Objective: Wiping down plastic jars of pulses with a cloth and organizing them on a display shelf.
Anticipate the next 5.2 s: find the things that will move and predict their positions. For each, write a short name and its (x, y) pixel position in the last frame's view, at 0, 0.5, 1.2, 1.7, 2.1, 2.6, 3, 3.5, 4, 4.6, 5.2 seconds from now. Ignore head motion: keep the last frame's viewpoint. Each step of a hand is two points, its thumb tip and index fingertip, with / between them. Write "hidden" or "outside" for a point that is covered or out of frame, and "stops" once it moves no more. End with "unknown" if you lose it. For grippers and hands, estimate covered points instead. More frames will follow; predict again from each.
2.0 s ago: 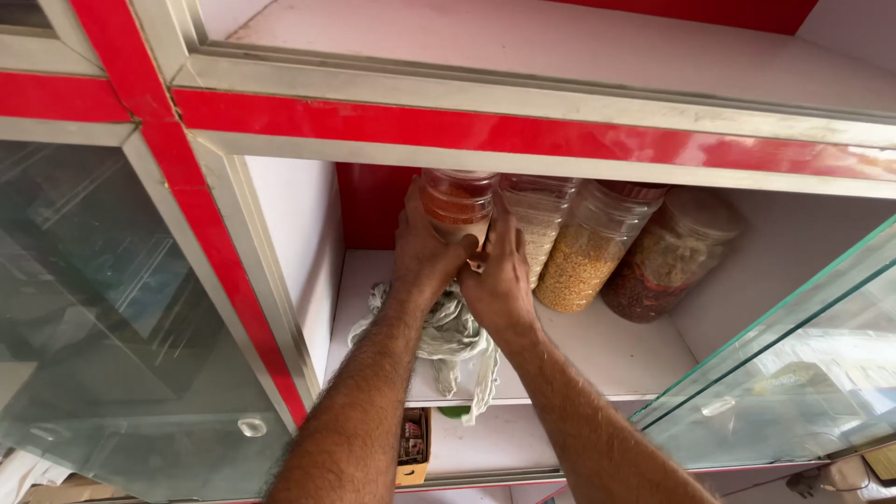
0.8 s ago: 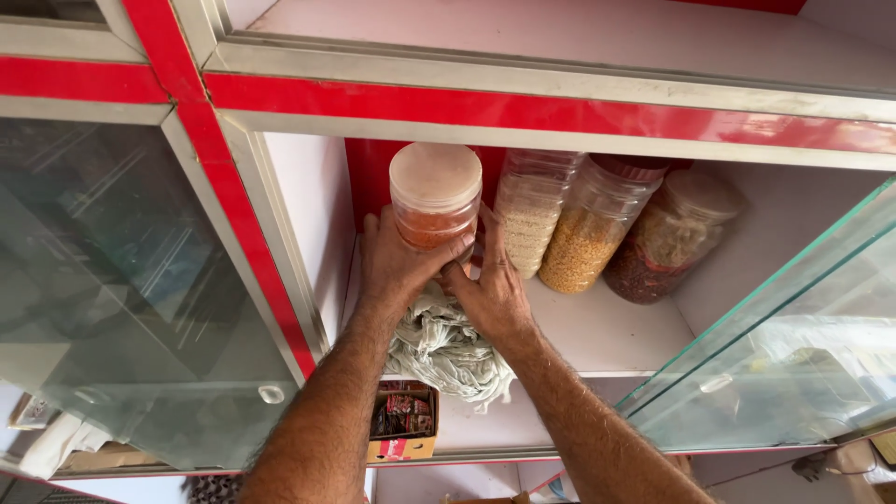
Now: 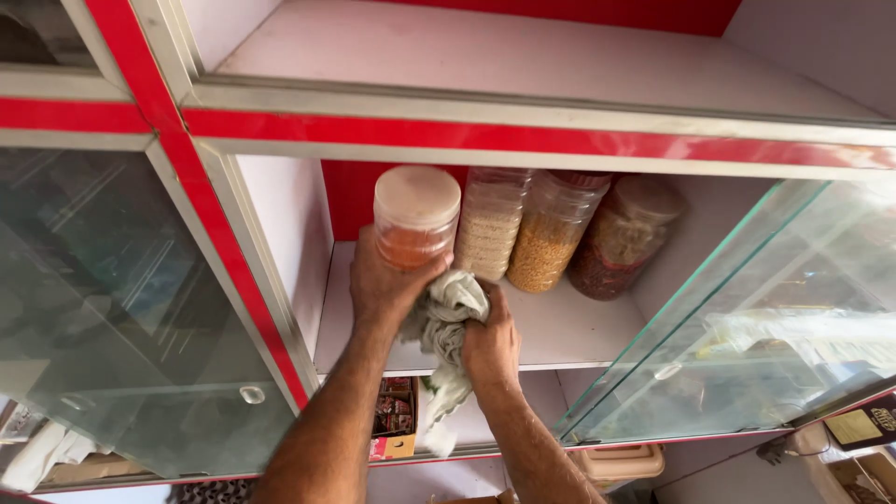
clear plastic jar of red lentils with cream lid: (414, 249) (454, 411) hidden hidden hidden hidden hidden outside hidden hidden hidden
off-white frayed cloth: (448, 319) (574, 361) hidden hidden hidden hidden hidden hidden hidden hidden hidden
left hand: (448, 261)/(391, 228) (494, 429)/(461, 324) unknown
right hand: (478, 323)/(475, 280) (614, 330)/(658, 264) unknown

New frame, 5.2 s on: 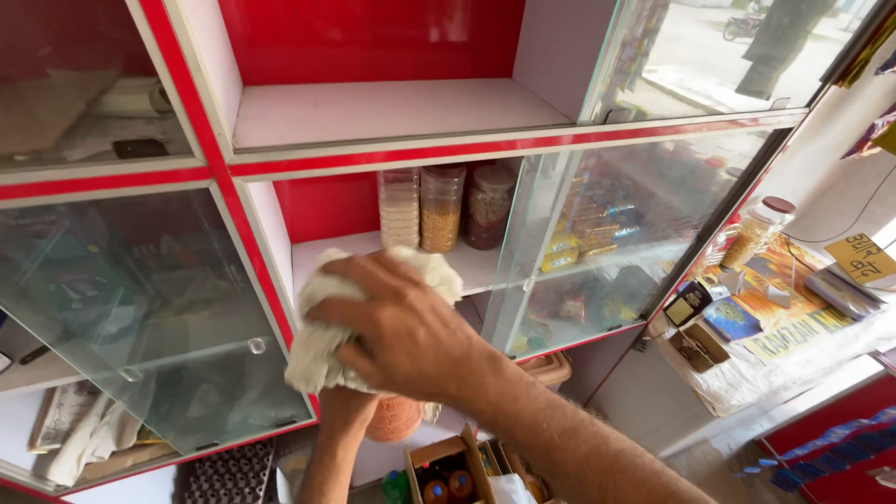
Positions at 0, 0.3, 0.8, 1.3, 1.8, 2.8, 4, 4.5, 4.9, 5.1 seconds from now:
clear plastic jar of red lentils with cream lid: (384, 367) (386, 364) (385, 365) (396, 350) (396, 354) (388, 324) (407, 306) (399, 302) (409, 300) (415, 299)
off-white frayed cloth: (353, 319) (354, 307) (352, 298) (386, 283) (363, 300) (444, 306) (459, 291) (442, 269) (470, 284) (471, 281)
left hand: (419, 351)/(361, 293) (425, 358)/(376, 295) (419, 345)/(359, 293) (441, 355)/(391, 301) (431, 353)/(372, 300) (413, 314)/(358, 286) (433, 294)/(380, 266) (418, 293)/(370, 260) (410, 294)/(400, 248) (414, 272)/(391, 237)
right hand: (339, 339)/(311, 315) (363, 296)/(348, 269) (386, 289)/(355, 255) (393, 243)/(401, 224) (367, 290)/(346, 261) (439, 295)/(443, 275) (444, 284)/(447, 257) (434, 297)/(460, 255) (454, 284)/(433, 279) (461, 286)/(438, 277)

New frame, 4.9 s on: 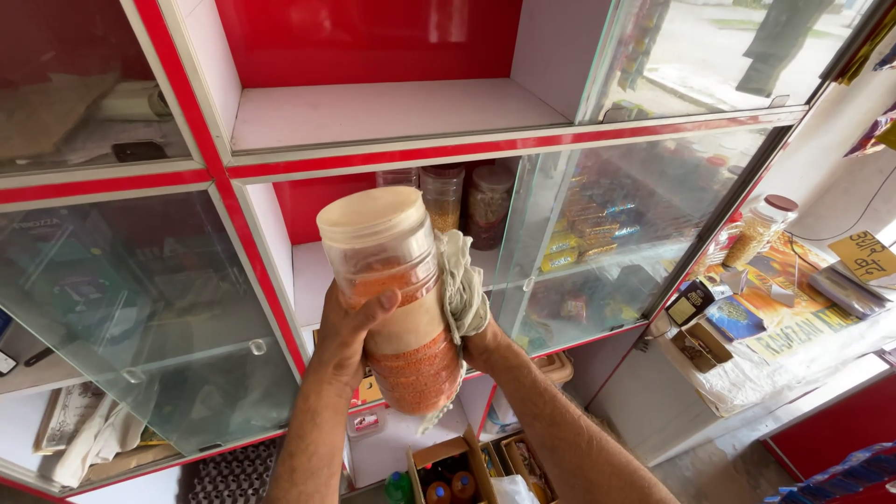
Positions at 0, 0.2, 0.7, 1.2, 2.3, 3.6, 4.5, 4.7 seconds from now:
clear plastic jar of red lentils with cream lid: (398, 304) (404, 303) (406, 297) (395, 292) (361, 314) (406, 294) (400, 306) (395, 303)
off-white frayed cloth: (462, 287) (463, 284) (440, 283) (408, 277) (368, 297) (424, 256) (437, 266) (429, 262)
left hand: (392, 299)/(388, 252) (398, 276)/(379, 240) (373, 244)/(358, 233) (352, 256)/(346, 235) (334, 292)/(319, 250) (386, 264)/(374, 235) (396, 284)/(370, 254) (388, 280)/(362, 250)
right hand: (446, 288)/(425, 282) (452, 290)/(431, 280) (433, 294)/(431, 272) (396, 277)/(437, 228) (365, 281)/(401, 235) (427, 257)/(450, 223) (428, 279)/(440, 236) (420, 279)/(436, 255)

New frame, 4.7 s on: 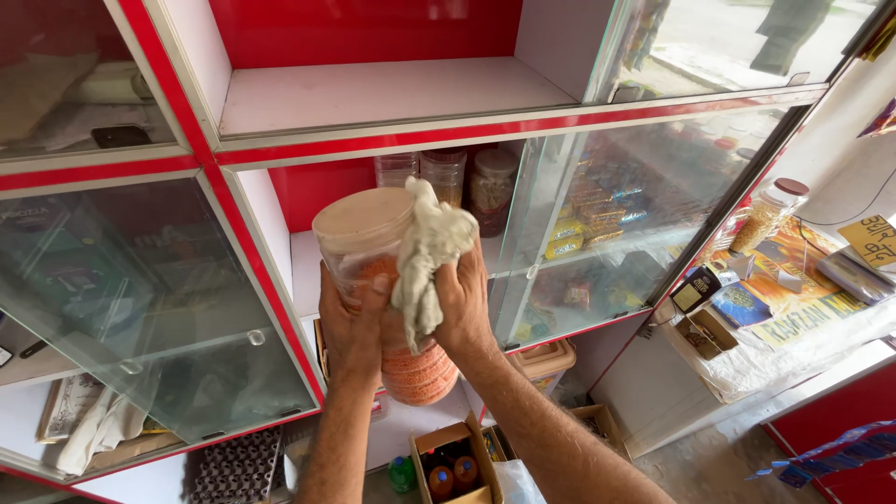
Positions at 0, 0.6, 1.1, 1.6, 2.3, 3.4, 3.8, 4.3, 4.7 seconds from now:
clear plastic jar of red lentils with cream lid: (392, 300) (380, 299) (376, 300) (374, 293) (372, 302) (367, 313) (384, 335) (367, 328) (371, 330)
off-white frayed cloth: (428, 255) (399, 248) (435, 281) (443, 303) (440, 304) (397, 200) (285, 284) (322, 252) (373, 250)
left hand: (383, 276)/(356, 242) (361, 268)/(344, 238) (363, 279)/(344, 239) (364, 277)/(344, 235) (359, 281)/(342, 239) (357, 277)/(343, 239) (385, 318)/(356, 282) (372, 319)/(351, 279) (358, 312)/(354, 276)
right hand: (419, 273)/(436, 248) (419, 237)/(421, 214) (422, 265)/(415, 247) (422, 284)/(409, 281) (428, 276)/(406, 273) (375, 226)/(392, 186) (304, 264)/(308, 232) (361, 208)/(375, 214) (403, 235)/(397, 204)

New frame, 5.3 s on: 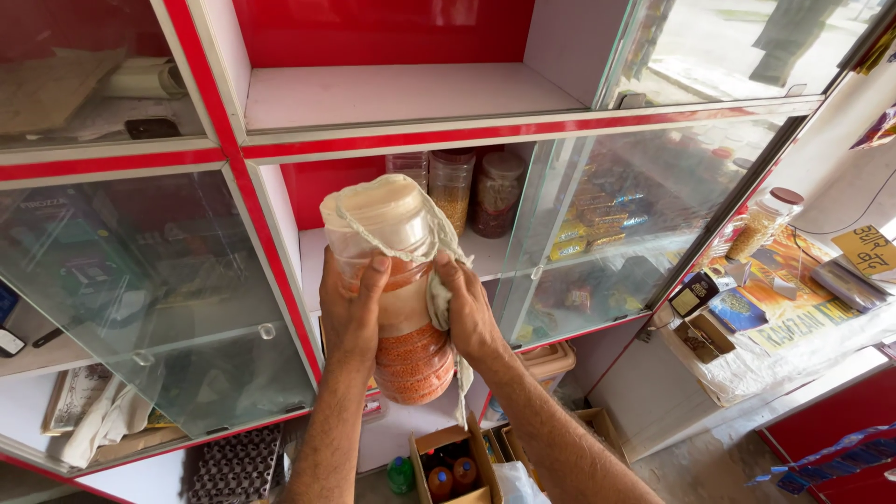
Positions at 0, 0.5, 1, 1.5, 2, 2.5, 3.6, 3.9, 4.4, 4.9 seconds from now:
clear plastic jar of red lentils with cream lid: (398, 297) (394, 300) (387, 296) (400, 266) (394, 259) (396, 212) outside outside stops
off-white frayed cloth: (441, 269) (449, 298) (448, 325) (458, 312) (445, 237) (452, 197) outside outside (450, 8) (450, 15)
left hand: (382, 258)/(364, 231) (384, 273)/(363, 228) (353, 268)/(355, 220) (362, 224)/(362, 176) (395, 230)/(370, 208) (402, 182)/(362, 146) outside outside outside (379, 5)/(382, 17)
right hand: (450, 268)/(439, 256) (455, 256)/(427, 262) (450, 274)/(415, 279) (469, 270)/(432, 262) (411, 250)/(427, 219) (397, 242)/(434, 161) outside (394, 2)/outside (398, 7)/outside (397, 4)/(426, 1)

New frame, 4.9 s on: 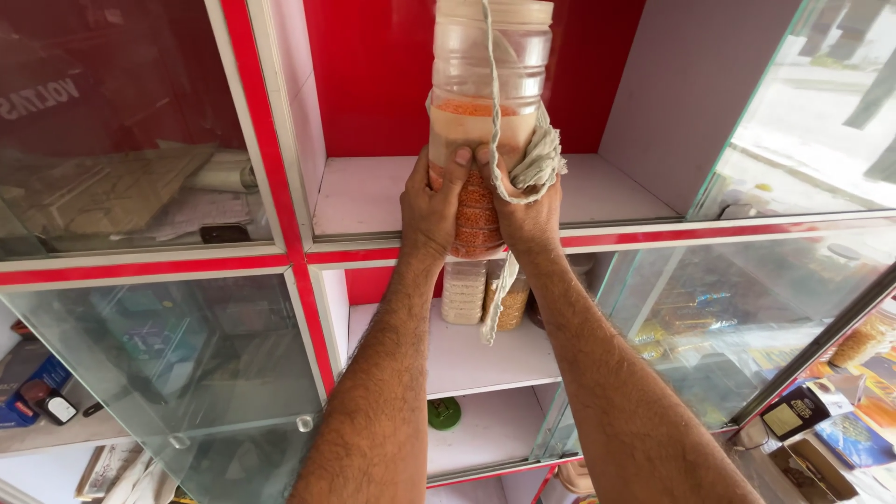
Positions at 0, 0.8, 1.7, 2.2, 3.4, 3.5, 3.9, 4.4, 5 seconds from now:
clear plastic jar of red lentils with cream lid: (483, 132) (488, 133) (489, 136) (485, 135) (479, 139) (480, 134) (470, 129) (465, 132) (460, 136)
off-white frayed cloth: (539, 157) (544, 163) (545, 163) (540, 165) (534, 179) (534, 175) (543, 146) (519, 105) (463, 57)
left hand: (459, 151)/(458, 147) (463, 152)/(463, 152) (465, 156)/(462, 158) (464, 155)/(455, 146) (466, 170)/(449, 151) (474, 168)/(449, 142) (464, 169)/(439, 141) (467, 170)/(443, 143) (495, 212)/(464, 171)
right hand: (481, 153)/(509, 136) (485, 156)/(508, 143) (488, 163)/(522, 143) (483, 158)/(504, 147) (489, 165)/(511, 152) (488, 170)/(515, 157) (463, 235)/(490, 157) (474, 158)/(450, 139) (426, 177)/(393, 106)

